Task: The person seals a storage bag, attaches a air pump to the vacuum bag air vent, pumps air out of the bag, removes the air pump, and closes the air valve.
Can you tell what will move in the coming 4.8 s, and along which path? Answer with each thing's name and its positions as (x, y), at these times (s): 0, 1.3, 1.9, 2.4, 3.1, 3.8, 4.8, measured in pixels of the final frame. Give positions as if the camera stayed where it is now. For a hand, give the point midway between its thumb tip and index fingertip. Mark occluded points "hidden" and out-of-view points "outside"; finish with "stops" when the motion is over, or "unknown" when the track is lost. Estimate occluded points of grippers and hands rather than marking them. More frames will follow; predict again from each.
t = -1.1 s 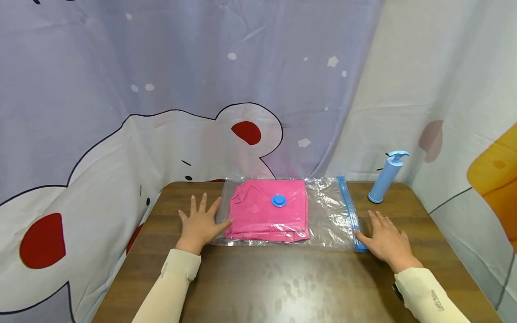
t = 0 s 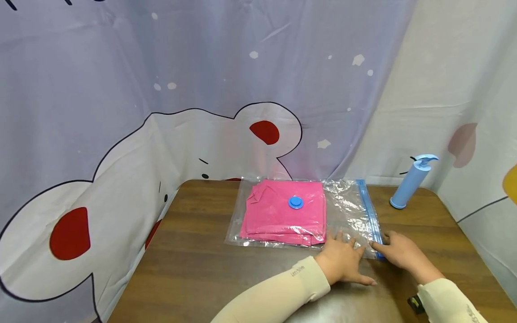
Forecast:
small blue zipper slider clip: (379, 255) (379, 252) hidden hidden (384, 242) (380, 237) (378, 232)
left hand: (366, 262) (361, 258) (370, 245) (369, 246) stops
right hand: (373, 236) (374, 248) (375, 244) (375, 242) (374, 238) (377, 231) (375, 226)

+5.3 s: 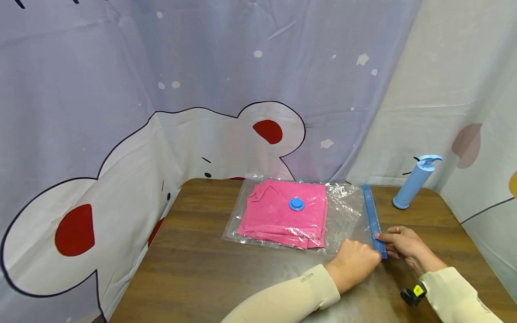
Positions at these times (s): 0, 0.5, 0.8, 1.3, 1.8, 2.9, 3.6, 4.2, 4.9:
small blue zipper slider clip: (378, 236) (377, 234) (376, 233) (376, 231) (376, 229) (375, 226) (374, 224) (374, 221) (373, 219)
right hand: (375, 231) (374, 229) (373, 229) (373, 226) (372, 224) (371, 222) (372, 220) (370, 218) (371, 214)

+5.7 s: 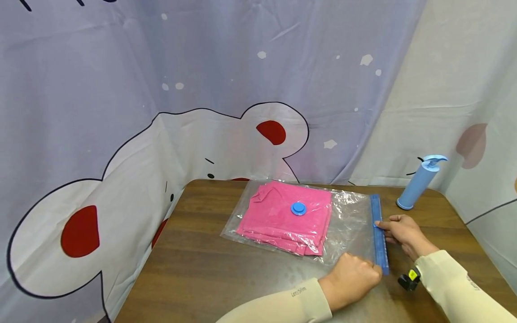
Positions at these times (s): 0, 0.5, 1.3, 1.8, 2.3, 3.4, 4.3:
small blue zipper slider clip: (377, 224) (377, 222) (377, 220) (377, 218) (377, 216) (376, 211) (377, 209)
right hand: (376, 220) (374, 218) (377, 215) (378, 213) (377, 212) (375, 208) (377, 206)

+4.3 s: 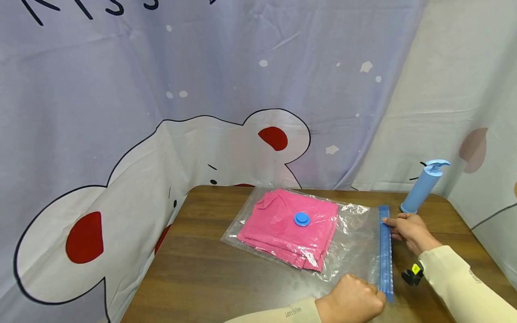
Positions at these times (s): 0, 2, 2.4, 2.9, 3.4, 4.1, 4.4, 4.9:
clear vacuum bag with pink clothing: (309, 235) (312, 233) (312, 230) (313, 228) stops
small blue zipper slider clip: (385, 220) (382, 205) (375, 197) (370, 193) (375, 194) stops
left hand: (368, 295) (378, 280) (300, 240) (266, 218) (269, 218) stops

